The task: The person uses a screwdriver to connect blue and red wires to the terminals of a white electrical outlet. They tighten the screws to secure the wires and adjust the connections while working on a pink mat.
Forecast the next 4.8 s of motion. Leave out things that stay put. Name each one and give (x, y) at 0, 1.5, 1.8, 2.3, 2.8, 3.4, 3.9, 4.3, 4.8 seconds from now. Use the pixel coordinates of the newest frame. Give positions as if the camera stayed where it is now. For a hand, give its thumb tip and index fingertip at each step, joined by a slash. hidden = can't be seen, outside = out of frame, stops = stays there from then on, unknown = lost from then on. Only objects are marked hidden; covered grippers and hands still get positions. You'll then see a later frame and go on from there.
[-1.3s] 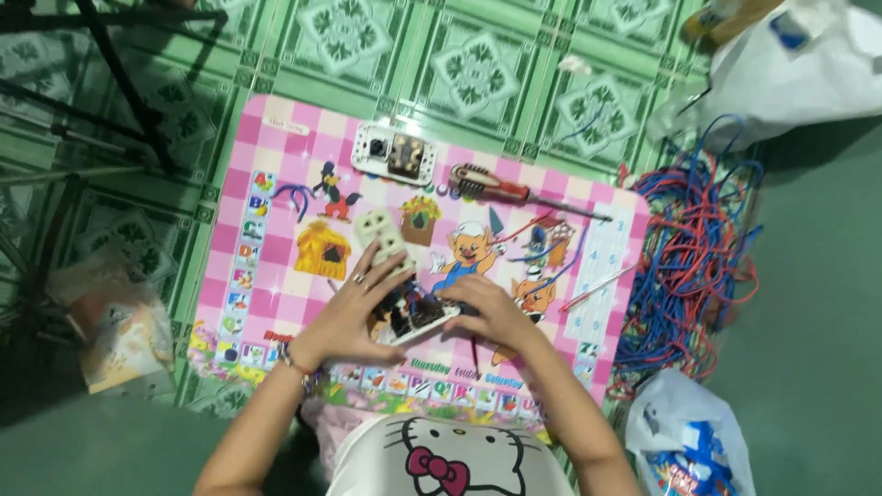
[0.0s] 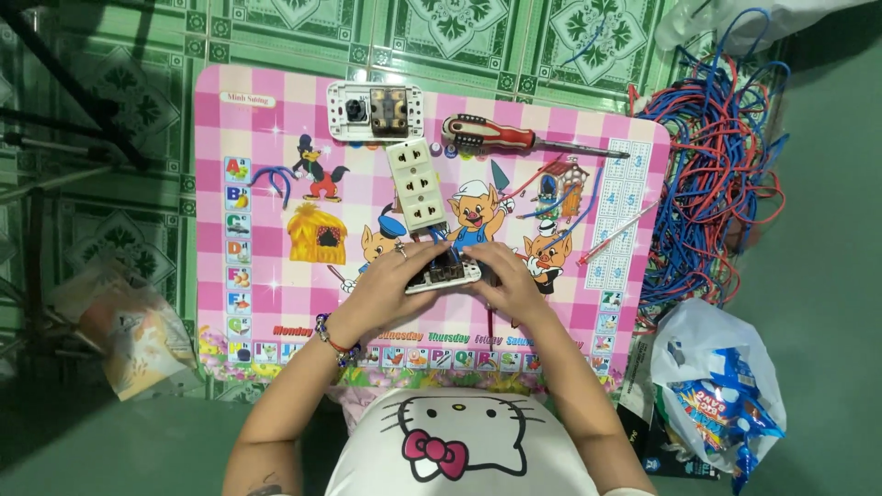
white switch plate with dark fuse block and attached wires: (444, 270) (443, 264) (444, 264) (443, 263) (446, 263) (424, 267) (419, 266) (418, 269) (443, 265)
white switch plate with brown fuse block: (375, 112) (375, 112) (377, 100) (352, 114) stops
right hand: (462, 283)/(463, 249) (532, 170)/(527, 167) (389, 91)/(378, 64) (477, 117)/(467, 104) (467, 195)/(464, 193) (444, 275)/(436, 273) (433, 268)/(434, 266) (436, 275)/(437, 269) (460, 267)/(454, 263)

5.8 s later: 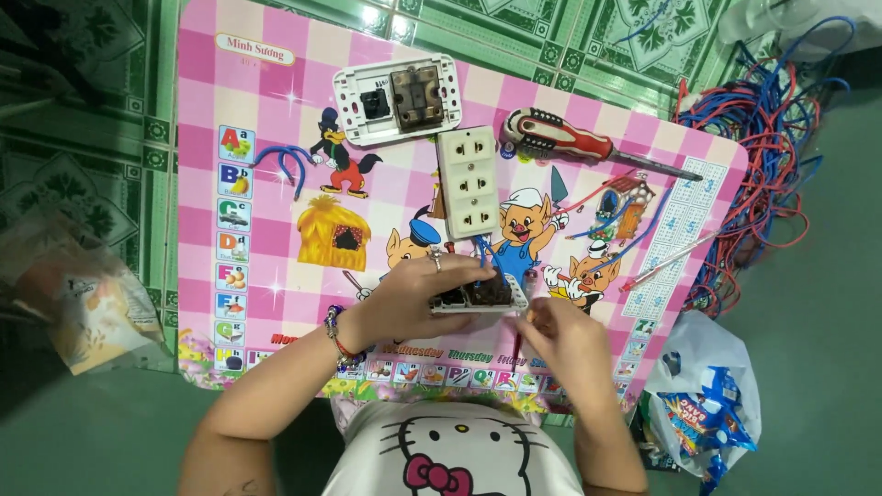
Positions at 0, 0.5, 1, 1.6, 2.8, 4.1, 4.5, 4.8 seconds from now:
white switch plate with dark fuse block and attached wires: (478, 292) (480, 294) (474, 294) (477, 292) (476, 296) (463, 297) stops
small clear tester screwdriver with red cap: (524, 328) (575, 350) (557, 350) (537, 366) (547, 371) (492, 314) (495, 310) (491, 307)
right hand: (516, 322)/(532, 310) (540, 339)/(558, 337) (518, 323)/(539, 344) (501, 329)/(509, 337) (509, 347)/(524, 364) (497, 309)/(484, 297) (493, 298)/(485, 291) (490, 299)/(489, 291)

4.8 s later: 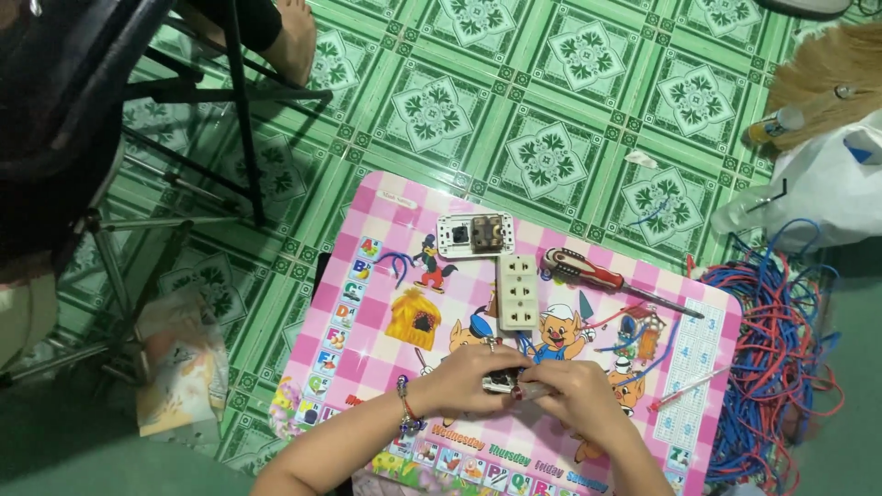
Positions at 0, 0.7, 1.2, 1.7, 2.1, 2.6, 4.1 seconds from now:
small clear tester screwdriver with red cap: (526, 390) (530, 366) (533, 364) (540, 367) (540, 372) (539, 368) (529, 394)

